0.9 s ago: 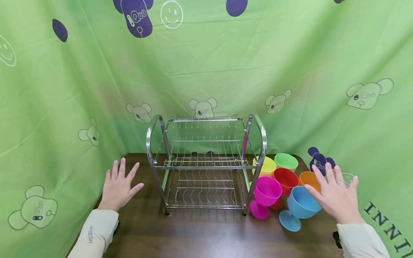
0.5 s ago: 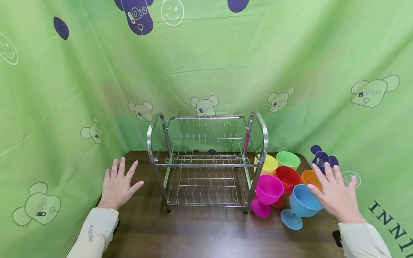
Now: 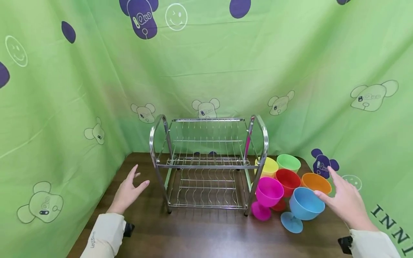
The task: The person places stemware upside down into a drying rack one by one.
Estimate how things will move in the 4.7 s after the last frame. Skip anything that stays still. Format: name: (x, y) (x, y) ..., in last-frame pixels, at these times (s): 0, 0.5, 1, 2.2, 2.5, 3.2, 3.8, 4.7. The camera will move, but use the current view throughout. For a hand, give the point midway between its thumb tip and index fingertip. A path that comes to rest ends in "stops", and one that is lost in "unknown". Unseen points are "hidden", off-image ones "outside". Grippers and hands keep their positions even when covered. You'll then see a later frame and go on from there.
blue plastic goblet: (303, 208) (303, 208) (303, 208) (303, 207) (305, 208) (305, 212) (276, 215) (241, 217)
left hand: (153, 173) (164, 175) (168, 187) (206, 216) (214, 214) (226, 213) (235, 210) (250, 218)
right hand: (332, 177) (342, 192) (334, 206) (319, 205) (321, 206) (319, 213) (288, 215) (251, 214)

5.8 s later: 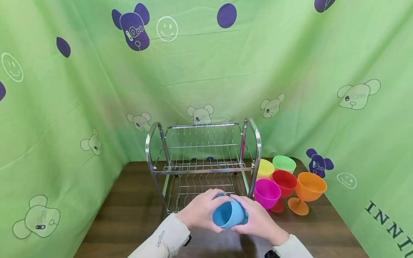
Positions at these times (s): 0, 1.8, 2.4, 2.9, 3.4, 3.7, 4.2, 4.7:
blue plastic goblet: (230, 214) (241, 199) (236, 200) (236, 195) (234, 187) (231, 180) (222, 146) (196, 123)
left hand: (239, 215) (233, 211) (228, 207) (229, 203) (210, 197) (187, 192) (167, 183) (169, 177)
right hand: (241, 210) (258, 193) (251, 193) (248, 192) (244, 187) (240, 176) (232, 143) (208, 117)

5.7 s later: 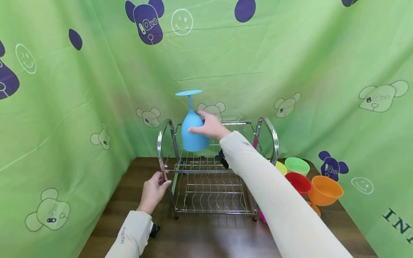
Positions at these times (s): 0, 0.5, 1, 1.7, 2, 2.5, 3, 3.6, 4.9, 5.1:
blue plastic goblet: (194, 126) (190, 131) (188, 135) (188, 140) stops
left hand: (179, 179) (180, 179) (180, 179) (180, 180) (180, 181) (180, 181) (180, 183) (177, 185) (212, 203) (224, 200)
right hand: (204, 119) (200, 125) (197, 131) (199, 134) (201, 136) (208, 132) (234, 139) (290, 173) (304, 209) (298, 208)

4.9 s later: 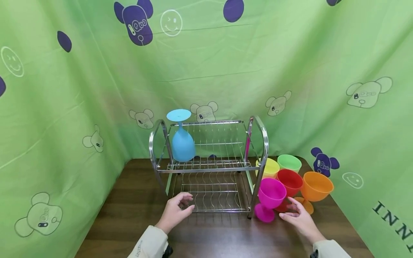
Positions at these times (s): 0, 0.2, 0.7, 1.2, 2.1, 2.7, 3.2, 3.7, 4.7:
pink plastic goblet: (270, 199) (270, 199) (270, 194) (259, 192) (269, 199) (258, 209) (238, 215) (247, 227) (246, 209)
left hand: (205, 201) (217, 198) (238, 198) (250, 200) (257, 203) (251, 210) (240, 214) (243, 219) (237, 211)
right hand: (296, 205) (290, 204) (286, 202) (280, 198) (284, 211) (261, 212) (247, 214) (248, 214) unknown

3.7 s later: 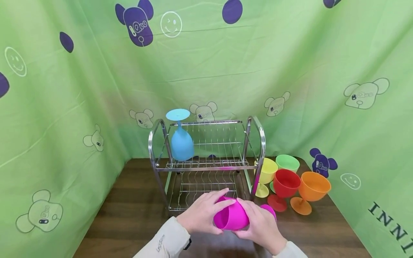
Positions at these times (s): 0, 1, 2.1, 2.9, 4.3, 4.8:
pink plastic goblet: (236, 216) (238, 207) (246, 205) (245, 201) (252, 172) (246, 163)
left hand: (241, 217) (234, 210) (236, 213) (237, 206) (188, 190) (179, 187)

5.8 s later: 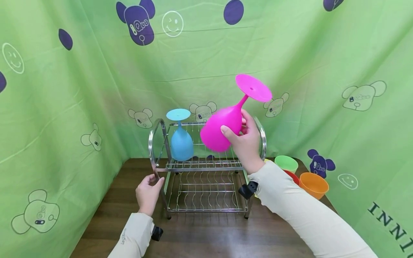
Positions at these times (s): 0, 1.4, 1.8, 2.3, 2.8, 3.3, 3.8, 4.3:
pink plastic goblet: (228, 123) (212, 113) (211, 117) (211, 127) (208, 134) (209, 136) stops
right hand: (241, 116) (223, 106) (222, 111) (218, 121) (215, 127) (219, 129) (219, 132) (219, 133)

